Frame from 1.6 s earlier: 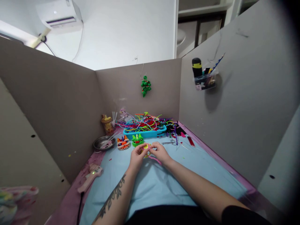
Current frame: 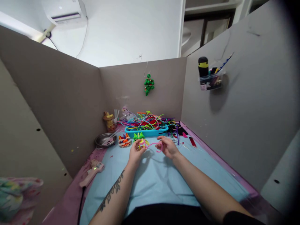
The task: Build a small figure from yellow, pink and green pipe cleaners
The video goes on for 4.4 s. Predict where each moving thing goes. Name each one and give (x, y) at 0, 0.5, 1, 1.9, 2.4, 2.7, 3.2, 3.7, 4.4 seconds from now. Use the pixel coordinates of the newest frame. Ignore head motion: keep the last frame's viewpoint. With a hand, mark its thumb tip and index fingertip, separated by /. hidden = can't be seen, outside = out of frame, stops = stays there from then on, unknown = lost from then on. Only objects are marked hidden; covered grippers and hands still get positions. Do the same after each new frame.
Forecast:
right hand: (161, 137)/(159, 139) (150, 149)/(147, 146) (151, 148)/(149, 150) (150, 151)/(147, 143) (148, 155)/(144, 154) (154, 143)/(152, 144) (150, 146)/(150, 146) stops

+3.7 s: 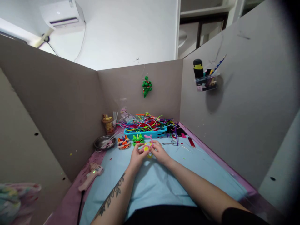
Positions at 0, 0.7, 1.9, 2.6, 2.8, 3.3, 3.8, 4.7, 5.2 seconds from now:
yellow and pink pipe cleaner figure: (148, 149) (147, 148) (148, 150) (149, 156) (147, 157) (147, 153) (148, 149) stops
left hand: (149, 150)/(144, 145) (145, 148)/(142, 144) (143, 146)/(144, 147) (145, 148)/(147, 149) (144, 147)/(145, 148) (142, 148)/(141, 144) (142, 145)/(140, 145) (144, 147)/(142, 143) (145, 148)/(142, 144)
right hand: (149, 147)/(148, 149) (150, 147)/(148, 147) (154, 148)/(153, 149) (153, 143)/(148, 146) (150, 149)/(148, 148) (153, 149)/(152, 145) (154, 147)/(155, 143) (153, 151)/(152, 141) (150, 151)/(149, 149)

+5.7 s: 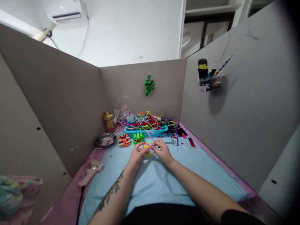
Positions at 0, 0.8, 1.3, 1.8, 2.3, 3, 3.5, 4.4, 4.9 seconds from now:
right hand: (152, 147)/(152, 148) (154, 143)/(154, 146) (154, 142)/(154, 144) (152, 143)/(151, 146) (150, 148)/(151, 143) (150, 146)/(150, 148) (150, 145)/(149, 144) (150, 147)/(148, 145) (151, 147)/(149, 142)

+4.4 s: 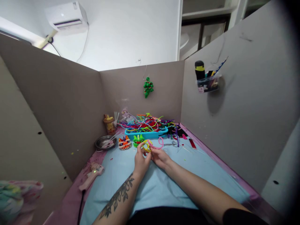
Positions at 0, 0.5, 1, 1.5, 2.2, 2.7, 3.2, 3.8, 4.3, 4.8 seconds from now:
yellow and pink pipe cleaner figure: (147, 146) (148, 147) (148, 147) (147, 147) (147, 146) (149, 150) (148, 149) (148, 151) stops
left hand: (150, 152)/(144, 143) (151, 154)/(147, 146) (151, 154)/(147, 146) (150, 153)/(146, 146) (151, 153)/(145, 145) (146, 148)/(142, 144) (143, 146)/(140, 143) (146, 147)/(141, 143) (147, 148)/(140, 144) (148, 148)/(140, 143)

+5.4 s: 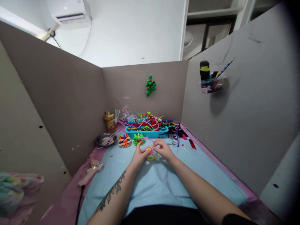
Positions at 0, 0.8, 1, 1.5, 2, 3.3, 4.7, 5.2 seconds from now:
yellow and pink pipe cleaner figure: (151, 153) (152, 145) (151, 147) (148, 145) (146, 146) (144, 145) (137, 144) (141, 145)
left hand: (151, 149)/(144, 142) (148, 147)/(144, 144) (149, 148)/(143, 142) (150, 149)/(143, 141) (150, 149)/(142, 140) (146, 148)/(137, 138) (140, 144)/(127, 140) (143, 145)/(133, 141)
right hand: (154, 147)/(154, 148) (155, 142)/(156, 145) (154, 143)/(154, 145) (152, 145)/(152, 147) (150, 148)/(151, 149) (169, 134)/(170, 135) (173, 132)/(172, 134) (162, 137)/(161, 134)

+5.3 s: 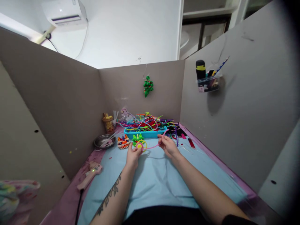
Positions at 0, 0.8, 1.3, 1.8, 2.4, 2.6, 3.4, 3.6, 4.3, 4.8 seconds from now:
yellow and pink pipe cleaner figure: (140, 146) (141, 146) (145, 148) (146, 148) (145, 146) (140, 145) (145, 146) stops
left hand: (142, 146)/(133, 142) (142, 146)/(133, 141) (145, 149)/(137, 143) (146, 149)/(139, 140) (144, 148)/(139, 141) (140, 146)/(136, 141) (145, 148)/(140, 142) (146, 148)/(141, 141) (145, 147)/(135, 140) (146, 148)/(137, 140)
right hand: (161, 137)/(159, 136) (159, 142)/(158, 140) (155, 143)/(155, 143) (150, 147)/(151, 149) (145, 152)/(147, 148) (148, 155)/(148, 147) (150, 148)/(149, 148) (151, 147)/(150, 148) (153, 146)/(151, 145) (151, 147)/(148, 147)

